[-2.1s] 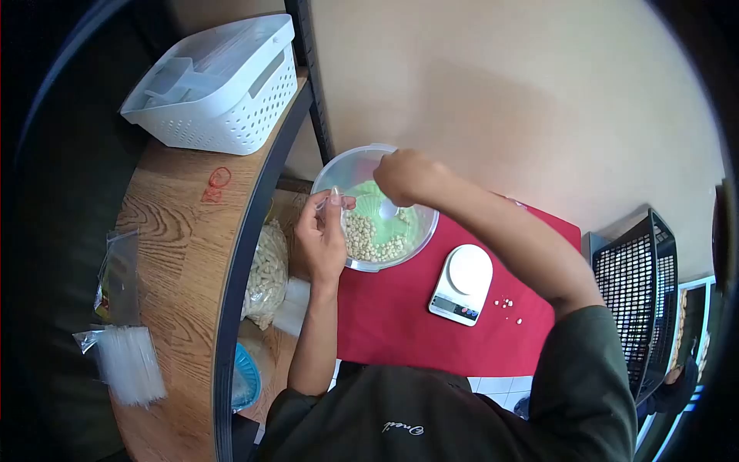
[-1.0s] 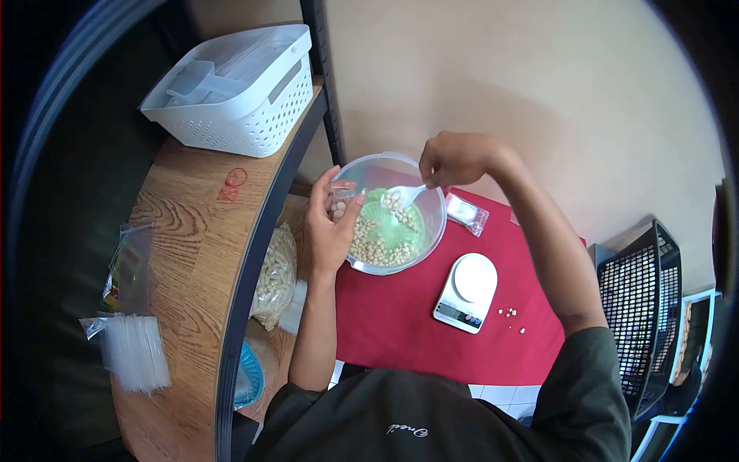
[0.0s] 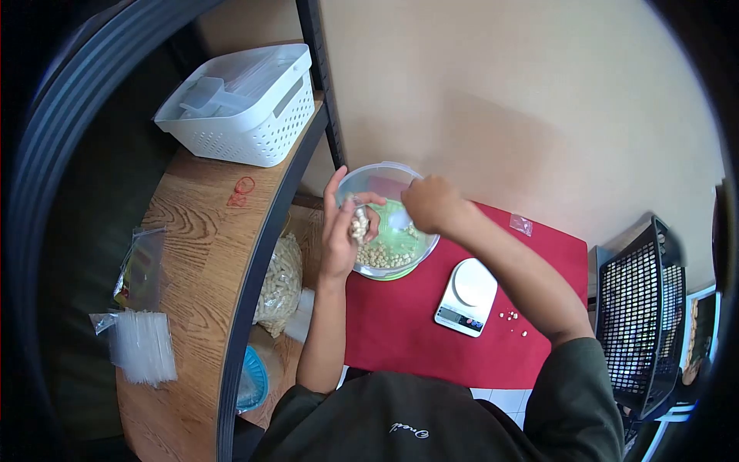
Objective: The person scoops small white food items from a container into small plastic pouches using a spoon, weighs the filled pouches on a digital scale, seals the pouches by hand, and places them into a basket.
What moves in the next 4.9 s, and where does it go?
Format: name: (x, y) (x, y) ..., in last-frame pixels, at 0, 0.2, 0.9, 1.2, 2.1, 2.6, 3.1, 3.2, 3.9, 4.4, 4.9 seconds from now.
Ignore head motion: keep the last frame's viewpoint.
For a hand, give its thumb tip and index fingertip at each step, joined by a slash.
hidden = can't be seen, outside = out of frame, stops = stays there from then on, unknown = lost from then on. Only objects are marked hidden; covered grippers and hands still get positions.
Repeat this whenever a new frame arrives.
white plastic spoon: (400, 217) (399, 222) (398, 238) (398, 238) (398, 238) (398, 238) (398, 238) (398, 238) (398, 238) (388, 250) (376, 230)
small clear plastic pouch: (360, 223) (361, 234) (500, 286) (491, 286) (485, 283) (485, 283) (486, 282) (488, 283) (467, 286) (386, 320) (370, 314)
left hand: (343, 197)/(347, 169) (326, 201)/(355, 168) (443, 280)/(445, 248) (437, 301)/(440, 277) (424, 312)/(428, 303) (430, 315)/(432, 305) (487, 293)/(491, 272) (490, 294)/(496, 269) (472, 297)/(473, 272) (401, 326)/(397, 301) (384, 313)/(383, 303)
right hand: (422, 207)/(419, 203) (405, 234)/(400, 230) (515, 276)/(517, 277) (501, 279)/(501, 280) (532, 311)/(530, 309) (529, 311)/(527, 310) (525, 312)/(522, 312) (527, 313)/(525, 312) (484, 261)/(487, 252) (397, 233)/(391, 230) (390, 220)/(388, 218)

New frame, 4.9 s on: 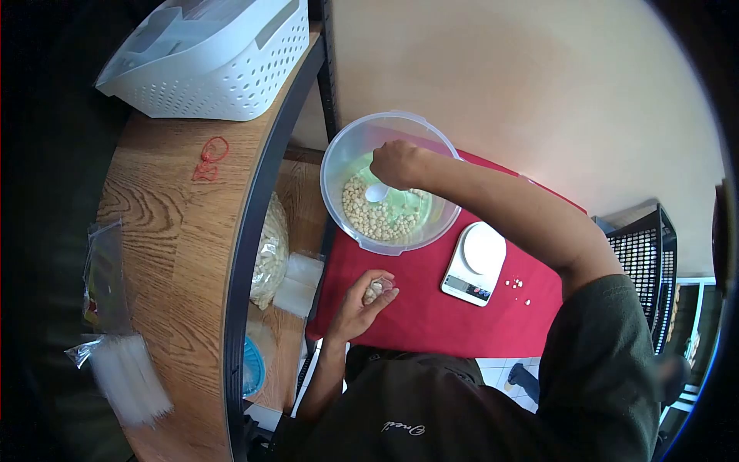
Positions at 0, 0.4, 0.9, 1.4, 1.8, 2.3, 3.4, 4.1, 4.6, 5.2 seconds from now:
white plastic spoon: (380, 191) (374, 194) (370, 193) (365, 186) (412, 177) (420, 165) hidden (373, 205) stops
small clear plastic pouch: (375, 290) (357, 290) (331, 276) (333, 275) (344, 240) (382, 199) (553, 317) (553, 315) (547, 311) (543, 308)
white digital scale: (475, 264) (475, 264) (475, 264) (475, 264) (475, 264) (475, 264) (475, 264) (474, 265) (489, 271) (489, 271)
left hand: (396, 293)/(392, 279) (374, 296)/(366, 267) (352, 279)/(343, 258) (356, 278)/(343, 252) (378, 242)/(357, 215) (415, 203)/(394, 175) (561, 314)/(559, 297) (474, 276)/(449, 275) (555, 315)/(551, 306) (553, 306)/(549, 302)
right hand: (397, 179)/(393, 176) (393, 182)/(388, 176) (397, 179)/(390, 174) (399, 172)/(396, 168) (470, 170)/(465, 167) (497, 172)/(500, 173) (573, 320)/(571, 315) (568, 316)/(564, 315) (562, 309)/(556, 305) (561, 302)/(556, 299)

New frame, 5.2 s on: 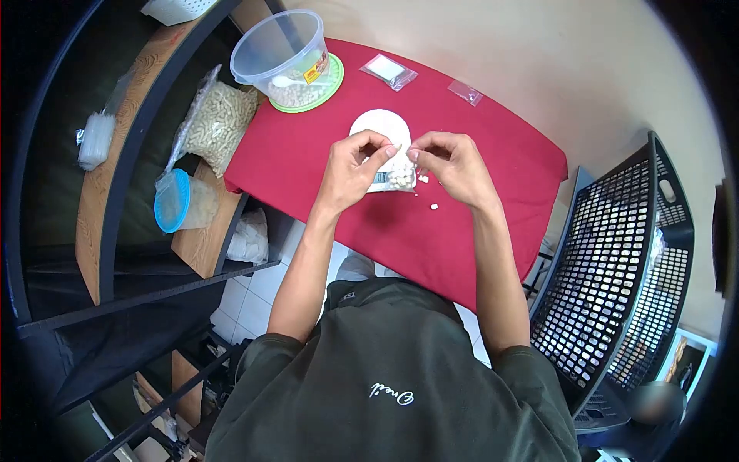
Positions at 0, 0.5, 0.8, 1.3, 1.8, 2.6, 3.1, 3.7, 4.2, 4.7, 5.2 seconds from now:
small clear plastic pouch: (402, 171) (387, 134) (388, 130) (388, 130) (389, 129) (350, 113) (315, 126) (315, 122) (460, 176) (691, 248) (630, 228)
left hand: (392, 149)/(391, 147) (313, 179)/(314, 173) (303, 195)/(304, 191) (309, 184)/(311, 179) unknown
right hand: (412, 153)/(411, 153) (396, 123)/(397, 122) (418, 125)/(426, 120) (428, 133)/(432, 131) (408, 128)/(416, 126) (368, 107)/(371, 107) (322, 118)/(328, 118) (331, 119)/(341, 104) (497, 193)/(497, 184) (698, 247)/(697, 245) (632, 226)/(626, 219)

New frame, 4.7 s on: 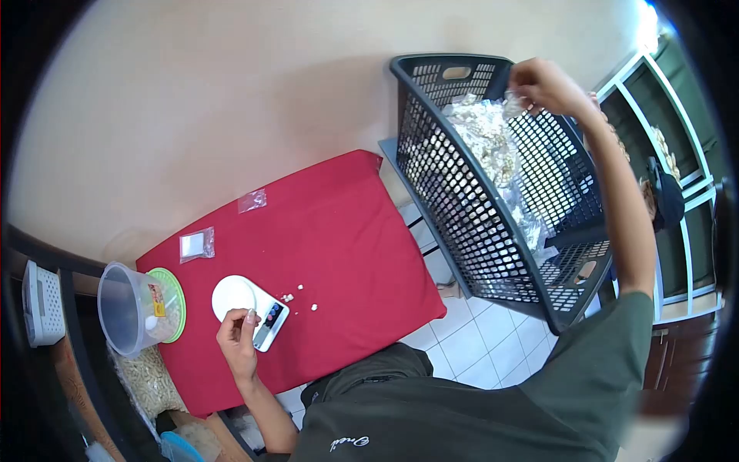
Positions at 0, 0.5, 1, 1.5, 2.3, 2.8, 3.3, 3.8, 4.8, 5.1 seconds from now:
small clear plastic pouch: (513, 104) (457, 138) hidden hidden hidden hidden hidden hidden hidden hidden
small clear plastic pouch: hidden hidden hidden hidden hidden hidden hidden (195, 329) (203, 306) (197, 297)
pack of empty plastic pouches: (196, 245) (196, 245) (196, 245) (196, 245) (181, 255) (167, 315) (165, 319) (161, 321) (177, 299) (177, 292)
left hand: (250, 315)/(253, 315) (295, 319)/(295, 319) (285, 314)/(295, 322) (218, 353)/(228, 356) (170, 339)/(187, 335) (141, 308)/(157, 284) (135, 306)/(151, 291) (135, 315)/(150, 295) (181, 298)/(183, 283) (182, 288)/(182, 280)
right hand: (520, 88)/(518, 88) (458, 132)/(449, 134) (467, 57)/(469, 58) (216, 230)/(227, 222) (188, 247)/(188, 245) (192, 324)/(195, 326) (195, 323)/(198, 327) (196, 330)/(194, 324) (198, 306)/(198, 305) (203, 298)/(203, 299)

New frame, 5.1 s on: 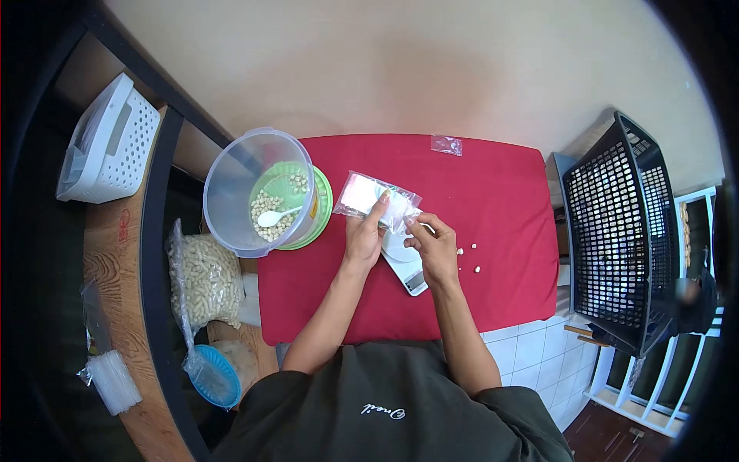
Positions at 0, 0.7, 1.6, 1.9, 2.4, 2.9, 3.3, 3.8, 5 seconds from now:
small clear plastic pouch: (401, 216) (436, 197) (412, 242) (394, 258) (370, 267) (372, 277) (381, 277) (370, 276) (286, 287)
pack of empty plastic pouches: (374, 200) (364, 157) (356, 159) stops
left hand: (385, 198)/(384, 189) (368, 158)/(362, 152) (408, 249)/(407, 237) (390, 263)/(392, 258) (372, 268)/(375, 267) (372, 274)/(374, 278) (380, 278)/(380, 283) (365, 276)/(359, 282) (300, 293)/(290, 274)
right hand: (410, 220)/(407, 220) (452, 205)/(448, 203) (411, 246)/(413, 246) (394, 269)/(398, 264) (379, 282)/(380, 271) (378, 281)/(375, 280) (393, 270)/(393, 269) (382, 282)/(377, 275) (272, 221)/(273, 217)

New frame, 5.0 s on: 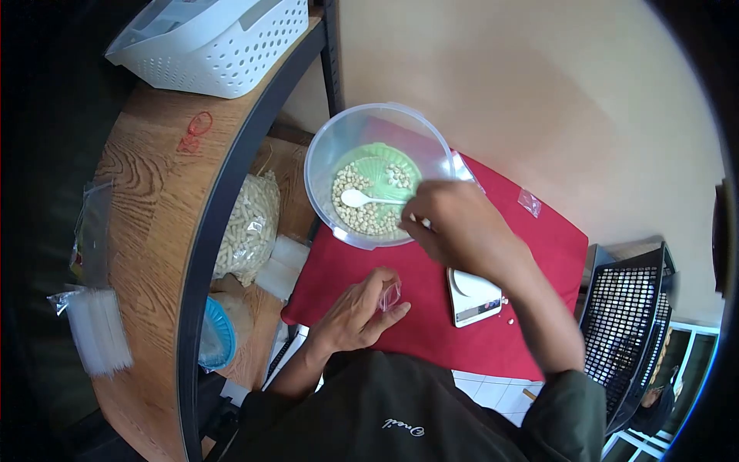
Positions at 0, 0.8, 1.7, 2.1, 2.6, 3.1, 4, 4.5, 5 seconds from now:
white plastic spoon: (369, 200) (355, 179) (353, 180) (371, 176) (432, 176) (438, 190) (389, 188) (366, 187) (406, 172)
small clear plastic pouch: (389, 295) (346, 286) (319, 272) (309, 224) (376, 190) (392, 192) (320, 185) (319, 168) (318, 163)
left hand: (406, 307)/(396, 282) (370, 301)/(352, 267) (345, 283)/(322, 253) (332, 226)/(312, 205) (403, 202)/(384, 167) (418, 203)/(397, 170) (318, 163)/(329, 171) (316, 168)/(326, 141) (332, 159)/(330, 136)
right hand: (418, 225)/(419, 221) (384, 179)/(383, 176) (369, 162)/(369, 160) (409, 175)/(411, 167) (478, 167)/(474, 155) (461, 144)/(464, 149) (392, 166)/(394, 162) (391, 175)/(390, 171) (450, 174)/(449, 162)

